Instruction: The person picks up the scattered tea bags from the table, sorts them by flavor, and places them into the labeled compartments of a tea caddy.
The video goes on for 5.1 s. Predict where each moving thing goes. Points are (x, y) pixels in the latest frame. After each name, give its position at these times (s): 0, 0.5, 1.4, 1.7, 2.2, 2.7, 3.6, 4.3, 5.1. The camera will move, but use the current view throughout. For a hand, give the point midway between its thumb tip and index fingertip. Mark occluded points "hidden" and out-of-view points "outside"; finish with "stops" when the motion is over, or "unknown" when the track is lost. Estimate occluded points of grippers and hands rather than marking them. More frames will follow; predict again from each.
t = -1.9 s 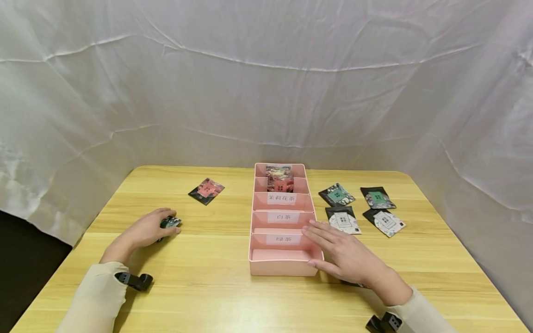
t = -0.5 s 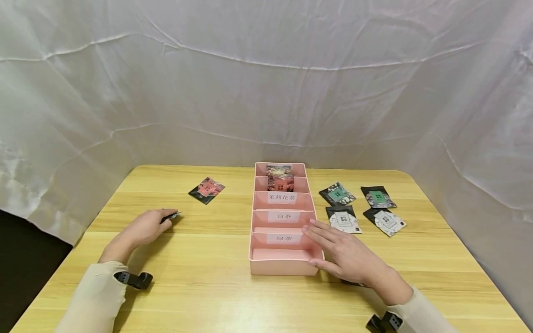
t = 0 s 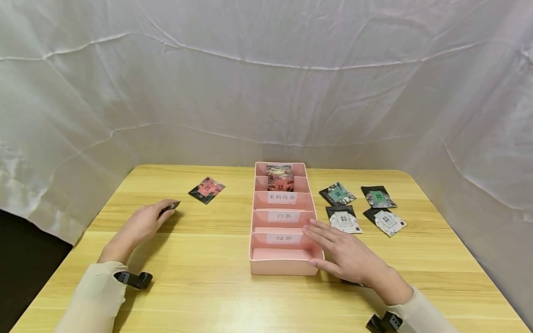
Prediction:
green and black tea bag: (169, 208) (171, 209) (175, 204) (175, 203) (180, 199) (188, 193) (208, 181) (222, 170) (240, 164)
left hand: (177, 207) (174, 209) (173, 203) (173, 203) (179, 199) (186, 194) (207, 180) (223, 169) (239, 161)

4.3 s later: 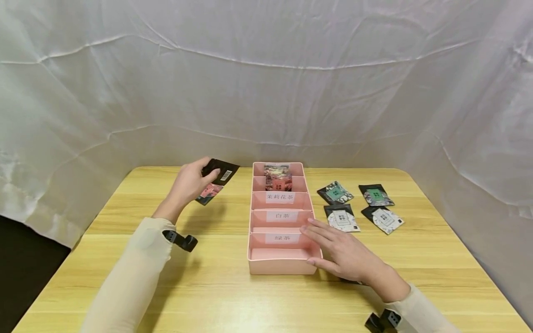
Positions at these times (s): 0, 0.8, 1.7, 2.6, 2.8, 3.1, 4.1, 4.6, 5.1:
green and black tea bag: (220, 171) (238, 164) (252, 170) (269, 172) (271, 172) (273, 171) (280, 196) (283, 202) (281, 202)
left hand: (220, 169) (236, 162) (247, 170) (261, 170) (263, 168) (268, 172) (284, 187) (284, 195) (279, 194)

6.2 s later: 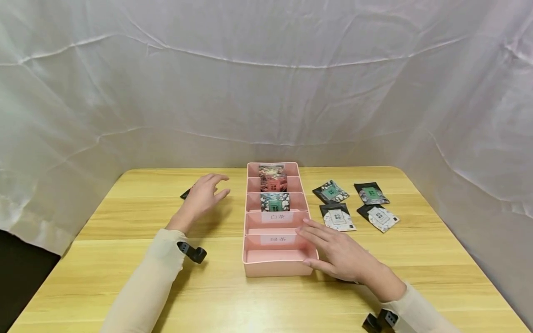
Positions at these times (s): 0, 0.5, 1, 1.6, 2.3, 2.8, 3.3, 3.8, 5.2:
red and black tea bag: (186, 194) (186, 194) (186, 194) (201, 191) (204, 198) (207, 195) (213, 189) (220, 186) (262, 172)
left hand: (231, 184) (218, 182) (210, 185) (203, 190) (202, 192) (207, 188) (210, 184) (219, 177) (260, 163)

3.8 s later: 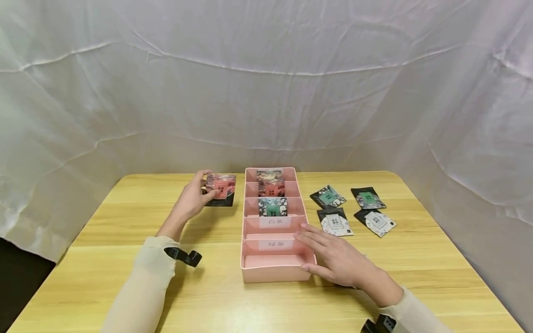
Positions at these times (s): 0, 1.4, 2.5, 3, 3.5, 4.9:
red and black tea bag: (219, 190) (260, 177) (270, 187) stops
left hand: (217, 181) (258, 167) (267, 182) (261, 182) (255, 194) (253, 242)

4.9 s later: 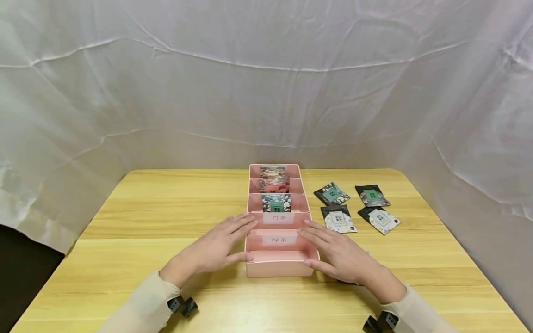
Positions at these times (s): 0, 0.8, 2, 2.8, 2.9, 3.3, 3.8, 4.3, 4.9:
right hand: (304, 247) (303, 247) (320, 230) (330, 230) (332, 231) (339, 235) (343, 249) (346, 255) (346, 255)

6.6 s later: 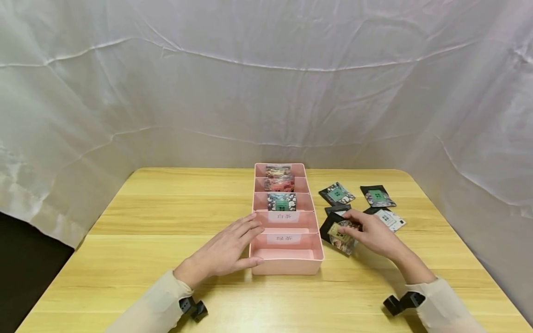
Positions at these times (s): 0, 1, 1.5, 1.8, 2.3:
yellow and black tea bag: (340, 234) (340, 220) (343, 214) (340, 213) (325, 208)
right hand: (340, 226) (344, 214) (348, 209) (347, 207) (334, 203)

